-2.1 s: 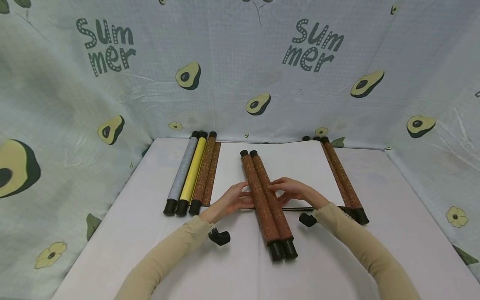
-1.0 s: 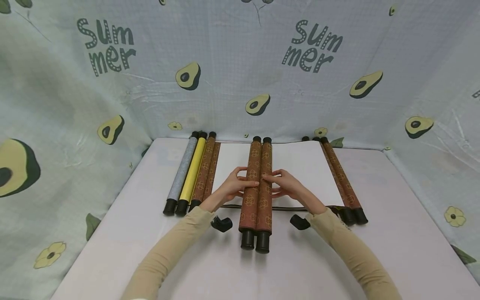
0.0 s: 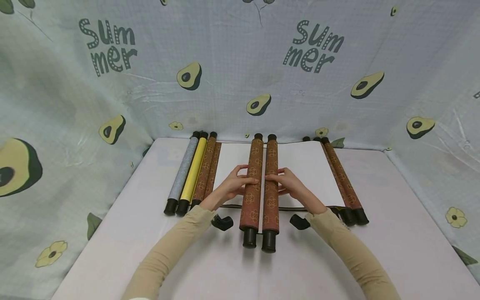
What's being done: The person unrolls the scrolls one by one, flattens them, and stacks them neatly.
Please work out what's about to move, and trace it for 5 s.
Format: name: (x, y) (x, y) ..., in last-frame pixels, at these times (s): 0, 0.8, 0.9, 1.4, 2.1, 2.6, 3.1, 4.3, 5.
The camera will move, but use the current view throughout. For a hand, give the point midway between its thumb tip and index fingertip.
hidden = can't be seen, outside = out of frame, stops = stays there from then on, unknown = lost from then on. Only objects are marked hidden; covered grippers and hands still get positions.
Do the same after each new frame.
right hand: (268, 175) (272, 175) (274, 174) (276, 171) (273, 170) (274, 174) (277, 173) (282, 171) (280, 175)

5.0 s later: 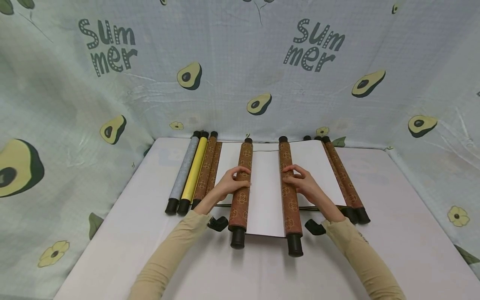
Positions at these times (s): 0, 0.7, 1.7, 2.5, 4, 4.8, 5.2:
right hand: (281, 175) (283, 171) (291, 171) (290, 176) (293, 176) (294, 180) (295, 182)

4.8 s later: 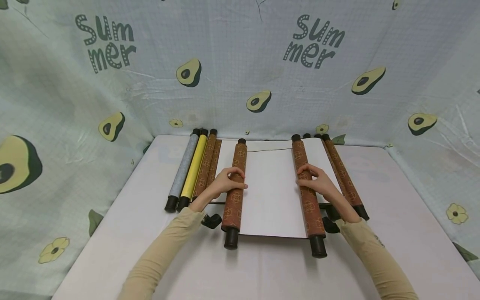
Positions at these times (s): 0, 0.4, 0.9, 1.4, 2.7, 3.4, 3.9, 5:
left hand: (243, 182) (240, 182) (239, 180) (236, 179) (235, 182) (230, 183) (232, 184) (228, 184)
right hand: (294, 177) (295, 179) (298, 178) (300, 178) (308, 184) (314, 183) (316, 183) (323, 186)

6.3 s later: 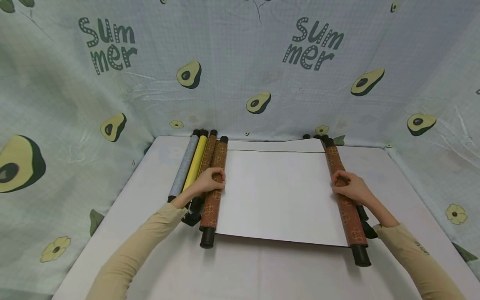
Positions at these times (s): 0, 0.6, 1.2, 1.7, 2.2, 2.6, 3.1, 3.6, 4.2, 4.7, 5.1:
left hand: (221, 184) (217, 182) (214, 182) (212, 181) (210, 177) (209, 175) (209, 177) (206, 177) (203, 176) (205, 178) (201, 176)
right hand: (330, 185) (332, 186) (335, 185) (337, 182) (338, 181) (340, 178) (341, 185) (345, 182) (345, 182) (344, 184) (349, 182)

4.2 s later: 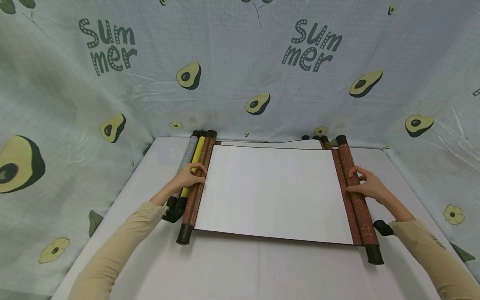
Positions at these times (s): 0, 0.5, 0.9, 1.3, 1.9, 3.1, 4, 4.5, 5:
reddish-brown patterned scroll: (274, 190) (273, 191) (274, 189) (274, 188) (275, 188) (279, 189) (281, 184) (286, 178) (291, 171)
left hand: (203, 176) (205, 179) (201, 177) (199, 177) (197, 174) (196, 173) (197, 169) (203, 165) (213, 162)
right hand: (343, 183) (343, 184) (348, 182) (350, 181) (351, 181) (359, 180) (359, 178) (360, 170) (365, 163)

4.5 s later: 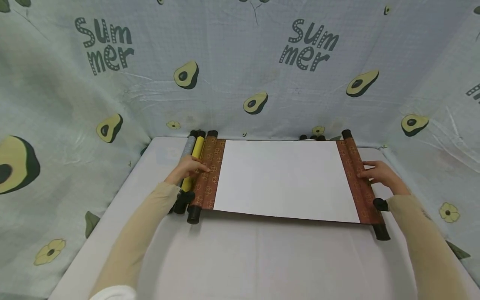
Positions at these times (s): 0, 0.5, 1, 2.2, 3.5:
left hand: (201, 165) (211, 161) (211, 161) (214, 166) (208, 204)

